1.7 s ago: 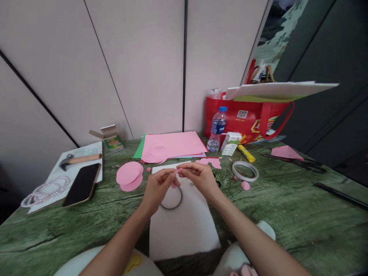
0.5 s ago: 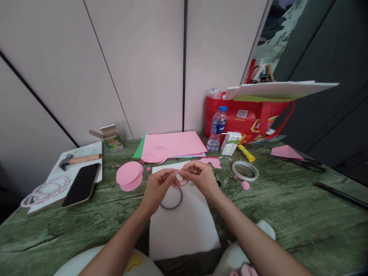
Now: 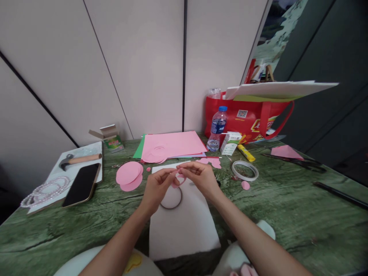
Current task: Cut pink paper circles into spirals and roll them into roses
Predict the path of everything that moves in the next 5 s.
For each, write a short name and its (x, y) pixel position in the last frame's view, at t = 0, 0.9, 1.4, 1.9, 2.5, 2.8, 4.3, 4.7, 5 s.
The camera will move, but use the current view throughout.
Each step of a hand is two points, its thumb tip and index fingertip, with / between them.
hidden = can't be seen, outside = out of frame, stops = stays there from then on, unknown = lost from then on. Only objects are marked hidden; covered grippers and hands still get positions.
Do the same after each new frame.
pink paper spiral (rose): (179, 177) (178, 182) (175, 184) (178, 181) (176, 178) (177, 178) (183, 181) stops

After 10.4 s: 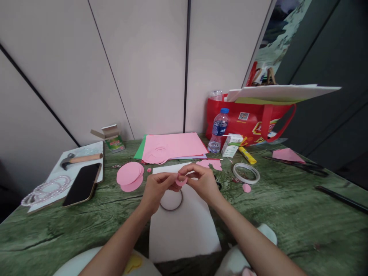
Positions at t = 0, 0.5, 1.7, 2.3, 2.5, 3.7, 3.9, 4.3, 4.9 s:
left hand: (178, 175)/(182, 177) (176, 174)/(178, 177) (180, 179)/(178, 177) (181, 179)/(180, 178) (178, 177)/(178, 176) (182, 179)/(180, 179) (178, 177)/(177, 177) (177, 175)/(173, 171) (176, 176)/(176, 175)
right hand: (179, 177)/(181, 175) (177, 179)/(177, 175) (181, 173)/(184, 168) (180, 176)/(182, 170) (178, 179)/(180, 172) (178, 180)/(179, 180) (179, 180)/(174, 175) (179, 179)/(171, 173) (179, 178)/(176, 177)

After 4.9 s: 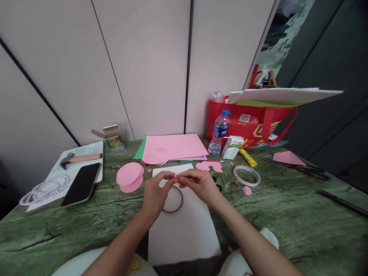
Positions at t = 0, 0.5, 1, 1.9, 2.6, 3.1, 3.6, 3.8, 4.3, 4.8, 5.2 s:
left hand: (176, 178)/(176, 177) (175, 181)/(177, 172) (175, 181)/(175, 172) (172, 189)/(180, 176) (175, 183)/(177, 173) (177, 182)/(178, 181) stops
right hand: (179, 179)/(176, 178) (181, 182)/(175, 183) (178, 179)/(175, 179) (181, 187)/(176, 188) (178, 183)/(177, 184) (179, 181)/(176, 182) (180, 181)/(177, 180) (180, 181)/(175, 180) (182, 180)/(179, 175) (183, 180)/(180, 176) (183, 179)/(177, 181)

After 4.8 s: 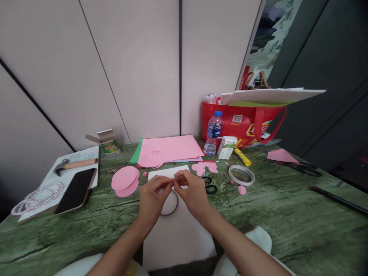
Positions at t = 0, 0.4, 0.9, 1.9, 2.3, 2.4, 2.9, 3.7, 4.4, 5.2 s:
left hand: (172, 184)/(175, 183) (173, 183)/(174, 179) (172, 183)/(175, 182) (173, 183)/(170, 169) (172, 182)/(170, 172) (173, 182)/(172, 176) (171, 182)/(175, 181) (173, 183)/(171, 170) (172, 182)/(169, 171) (173, 182)/(174, 176)

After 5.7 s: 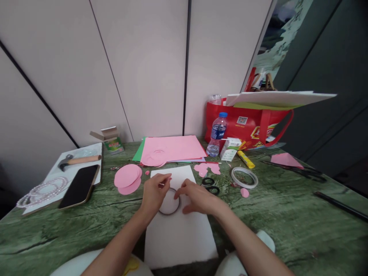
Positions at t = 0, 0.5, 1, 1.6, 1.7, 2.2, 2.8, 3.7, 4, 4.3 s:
pink paper spiral (rose): (170, 179) (165, 174) (161, 166) (158, 165) (158, 166) (162, 168) (165, 170) (170, 176) stops
thin tape roll: (169, 202) (162, 199) (156, 203) (153, 201) (155, 202) (156, 204) (156, 207) (162, 212) stops
small black-handled scissors: (206, 186) (206, 186) (201, 187) (192, 190) (186, 195) (181, 203) (179, 203) (192, 194) (186, 196) (186, 196)
left hand: (171, 180)/(174, 175) (167, 174)/(169, 169) (162, 167)/(162, 162) (159, 167)/(159, 161) (160, 167)/(160, 162) (164, 169)/(163, 165) (167, 171)/(167, 167) (173, 178)/(175, 174) stops
right hand: (187, 209)/(177, 199) (170, 208)/(167, 207) (216, 187)/(201, 182) (187, 207)/(179, 183) (182, 214)/(174, 188) (177, 215)/(168, 197) (177, 215)/(181, 208) (193, 188)/(189, 189) (185, 190)/(184, 190) (185, 190)/(185, 192)

